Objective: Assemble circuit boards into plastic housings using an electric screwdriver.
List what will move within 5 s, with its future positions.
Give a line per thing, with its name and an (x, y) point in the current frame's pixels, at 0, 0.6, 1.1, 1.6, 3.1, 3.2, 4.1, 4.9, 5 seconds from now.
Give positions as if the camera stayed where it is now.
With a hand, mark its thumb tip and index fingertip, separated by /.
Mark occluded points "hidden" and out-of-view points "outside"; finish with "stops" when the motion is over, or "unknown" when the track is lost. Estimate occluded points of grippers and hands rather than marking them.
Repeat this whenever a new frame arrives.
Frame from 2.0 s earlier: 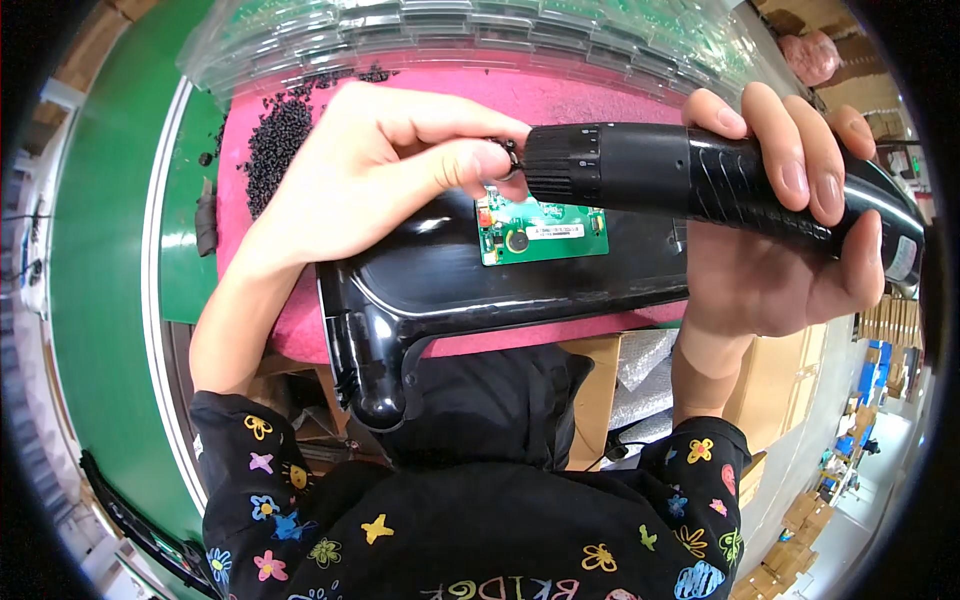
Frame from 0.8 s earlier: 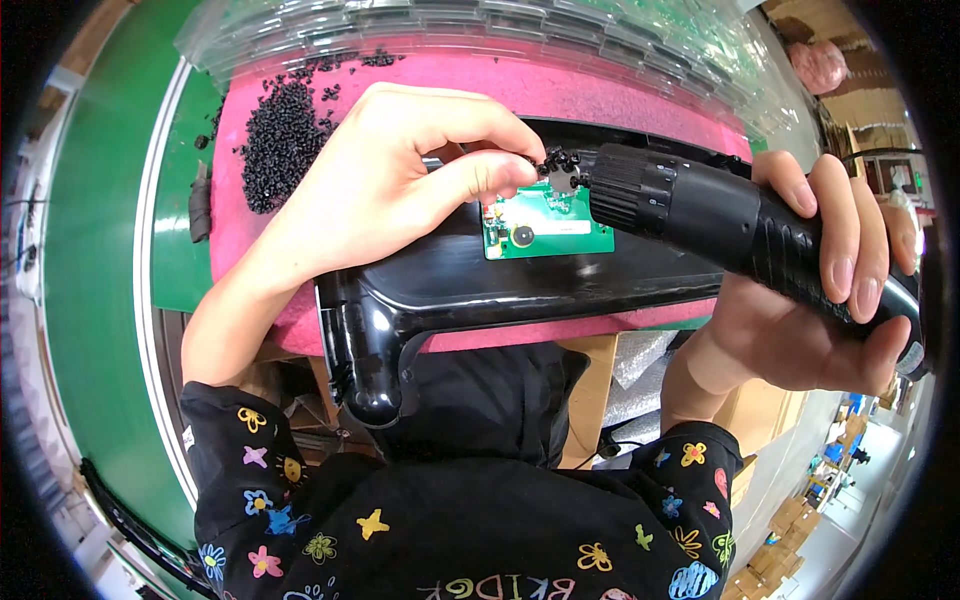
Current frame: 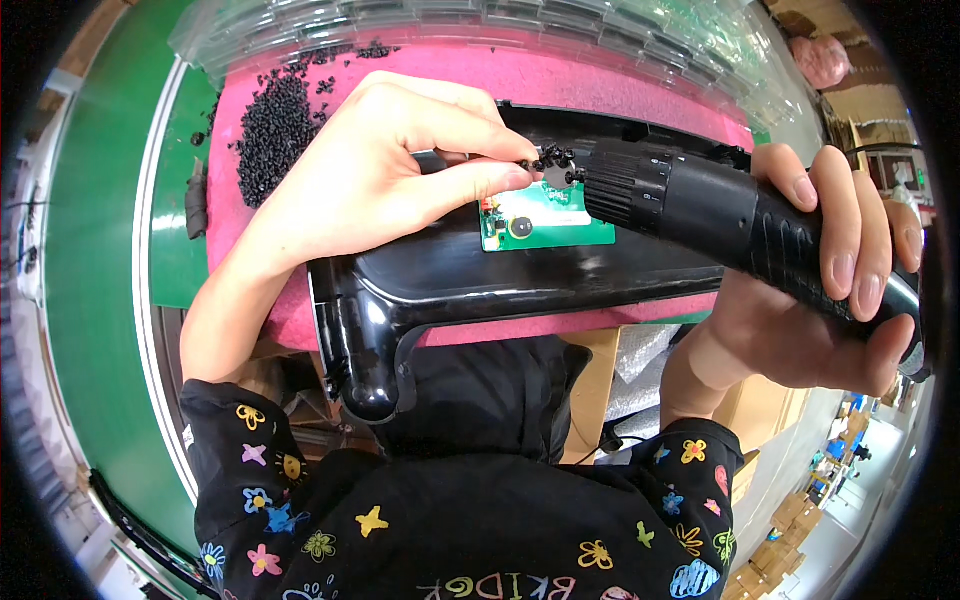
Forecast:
black electric screwdriver: (735, 219) (757, 206) (757, 183) (755, 162) (741, 176) (745, 176) (765, 215) (748, 180) (745, 180)
left hand: (505, 179)/(511, 166) (518, 175)/(484, 175) (500, 170)/(488, 170) (448, 201)/(514, 181) (500, 264)/(515, 156) (494, 260)/(517, 159) (496, 274)/(532, 188) (504, 247)/(535, 165) (502, 249)/(532, 164)
right hand: (896, 357)/(907, 266) (881, 247)/(853, 154) (837, 172)/(792, 97) (826, 141)/(769, 67) (870, 192)/(794, 65) (870, 189)/(797, 64) (868, 299)/(842, 182) (845, 186)/(782, 83) (848, 185)/(789, 88)

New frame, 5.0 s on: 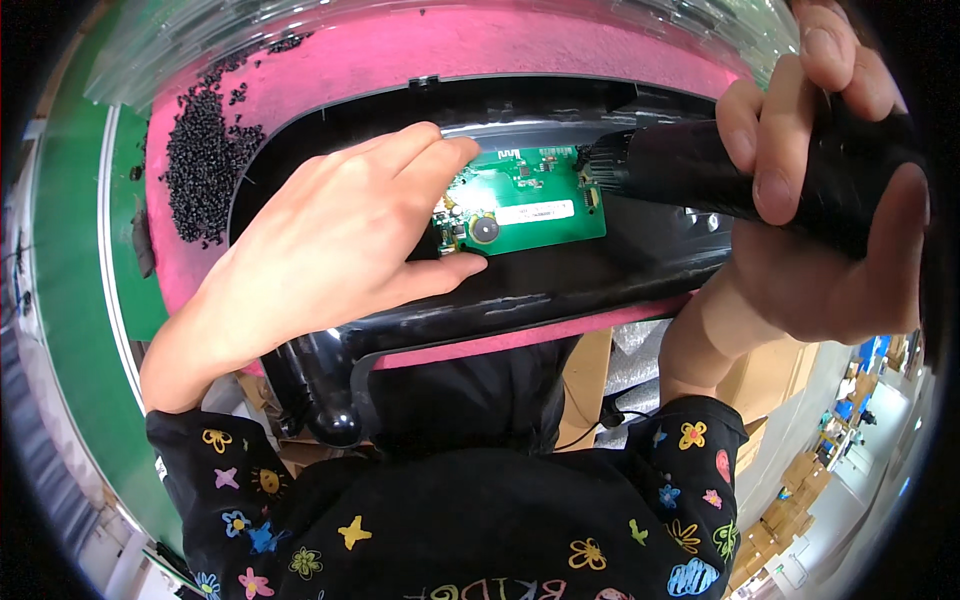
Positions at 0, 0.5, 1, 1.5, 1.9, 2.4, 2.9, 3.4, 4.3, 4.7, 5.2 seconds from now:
black electric screwdriver: (758, 169) (760, 168) (732, 169) (729, 178) (724, 178) (724, 181) (723, 180) (716, 162) (756, 135) (752, 130) (794, 143)
left hand: (443, 255)/(467, 150) (443, 261)/(468, 149) (432, 260)/(455, 136) (432, 262)/(451, 148) (427, 261)/(449, 148) (425, 264)/(454, 147) (421, 264)/(452, 144) (419, 262)/(445, 145) (433, 249)/(444, 147) (431, 250)/(442, 150) (441, 258)/(445, 158)

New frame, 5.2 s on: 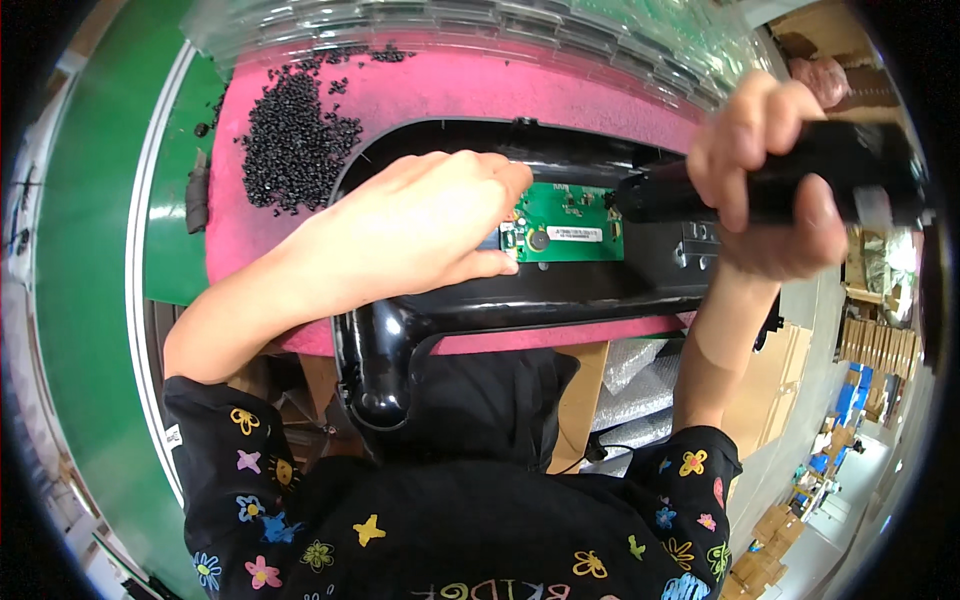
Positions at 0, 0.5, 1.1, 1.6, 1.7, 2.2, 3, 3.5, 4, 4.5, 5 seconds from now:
black electric screwdriver: (758, 180) (739, 217) (728, 233) (734, 235) (734, 236) (708, 215) (694, 197) (671, 172) (700, 182) (743, 280) (773, 260)
left hand: (495, 263)/(510, 183) (512, 197)/(552, 176) (533, 235)/(580, 175) (542, 221)/(576, 187) (542, 230)/(576, 189) (528, 173)/(548, 163) (505, 176)/(501, 159) (489, 191)/(483, 174) (493, 202)/(490, 181) (520, 242)/(536, 206) (450, 279)/(463, 258)
right hand: (828, 218)/(773, 125) (905, 327)/(894, 230) (880, 341)/(873, 251) (887, 311)/(873, 241) (887, 309)/(873, 245) (877, 326)/(865, 214) (847, 233)/(781, 111) (811, 208)/(702, 68) (807, 208)/(717, 84) (905, 384)/(897, 286) (853, 273)/(816, 190)

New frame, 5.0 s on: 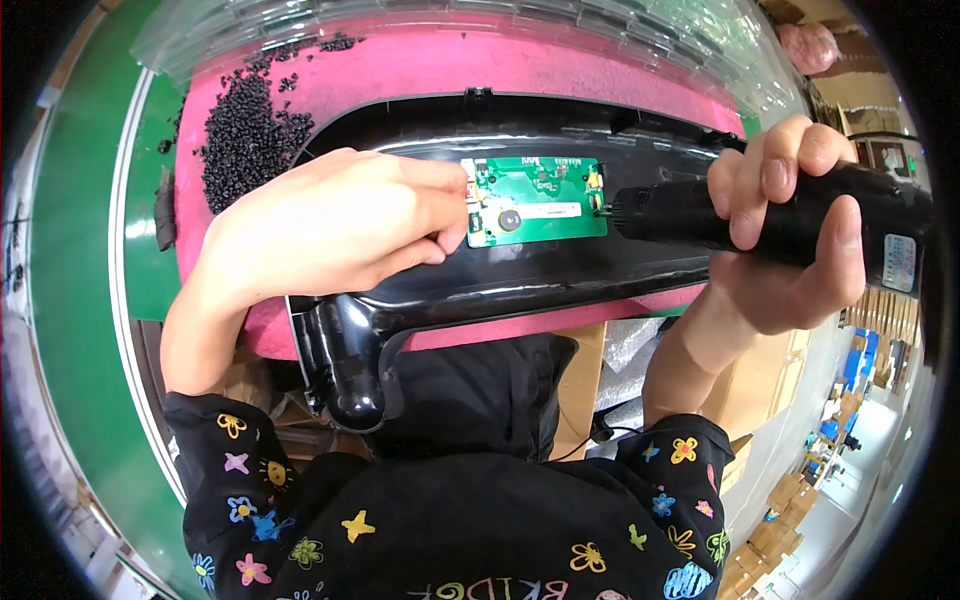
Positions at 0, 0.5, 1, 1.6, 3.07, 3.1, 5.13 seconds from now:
black electric screwdriver: (765, 219) (751, 215) (703, 266) (688, 240) (685, 174) (673, 172) (637, 90)
black plastic housing: (502, 252) (502, 252) (502, 252) (502, 252) (464, 243) (469, 245) (60, 254)
green circuit board: (537, 199) (537, 199) (537, 199) (537, 199) (516, 196) (517, 200) hidden
left hand: (426, 266)/(435, 244) (458, 223)/(454, 193) (479, 230)/(485, 195) (469, 241)/(490, 185) (421, 139)/(444, 105) (413, 141)/(435, 105) unknown
right hand: (856, 229)/(807, 138) (849, 307)/(795, 171) (873, 441)/(897, 304) (900, 354)/(856, 194) (796, 122)/(726, 70) (797, 87)/(743, 56) (637, 376)/(627, 375)

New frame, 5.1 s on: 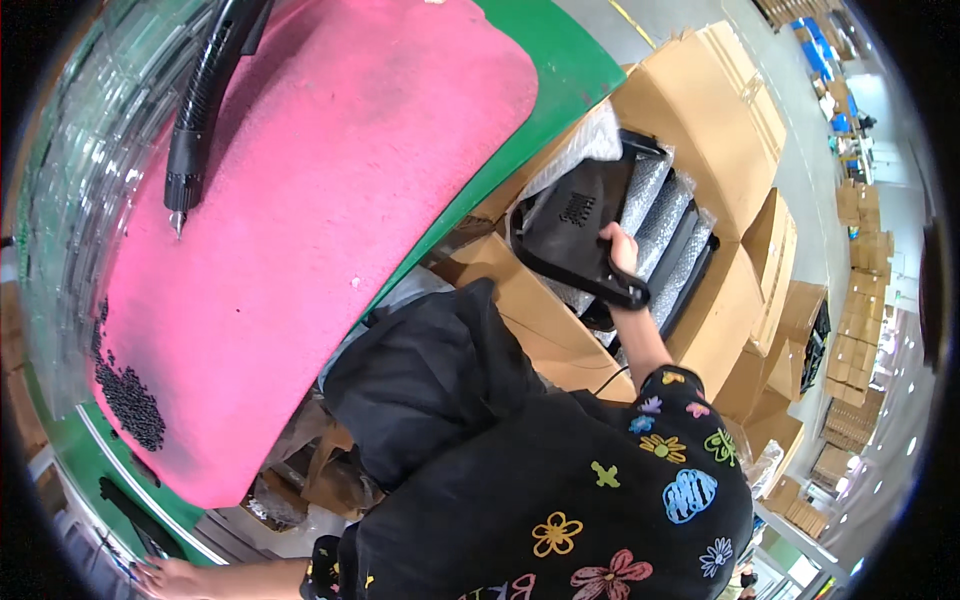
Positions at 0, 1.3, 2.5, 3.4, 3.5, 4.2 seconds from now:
black plastic housing: (142, 525) outside stops
black plastic housing: (578, 217) (305, 266) (290, 298) stops
green circuit board: hidden hidden (19, 361) (195, 385) (225, 402) (232, 346)
left hand: (141, 572)/(131, 567) (169, 330)/(155, 313) (49, 390)/(55, 298) (173, 416)/(181, 379) (201, 420)/(201, 380) (241, 417)/(189, 342)
right hand: (604, 226)/(594, 231) (118, 108)/(83, 90) unknown

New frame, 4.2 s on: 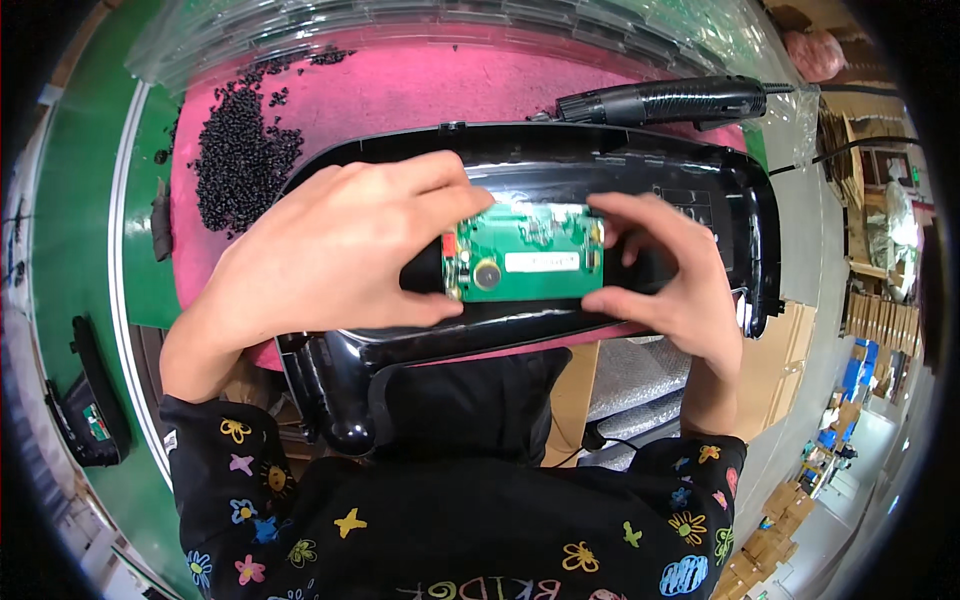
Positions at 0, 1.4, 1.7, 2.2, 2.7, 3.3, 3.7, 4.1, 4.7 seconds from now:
black electric screwdriver: (663, 102) (663, 102) (663, 102) (675, 48) (687, 38) (680, 95) (694, 113) (642, 89) (630, 100)
green circuit board: (525, 252) (527, 226) (532, 202) stops
left hand: (426, 293)/(478, 200) (435, 279)/(473, 187) (401, 141)/(440, 96) (285, 132)/(295, 106) (296, 105)/(294, 92) (440, 100)/(458, 77) (444, 112)/(452, 86) (448, 114)/(458, 88) (462, 116)/(471, 102)
right hand: (594, 302)/(596, 205) (597, 270)/(587, 180) (696, 181)/(715, 109) (736, 40)/(801, 30) (776, 23)/outside (888, 207)/(851, 67) (899, 265)/(887, 132) (880, 250)/(870, 116) (848, 254)/(853, 147)

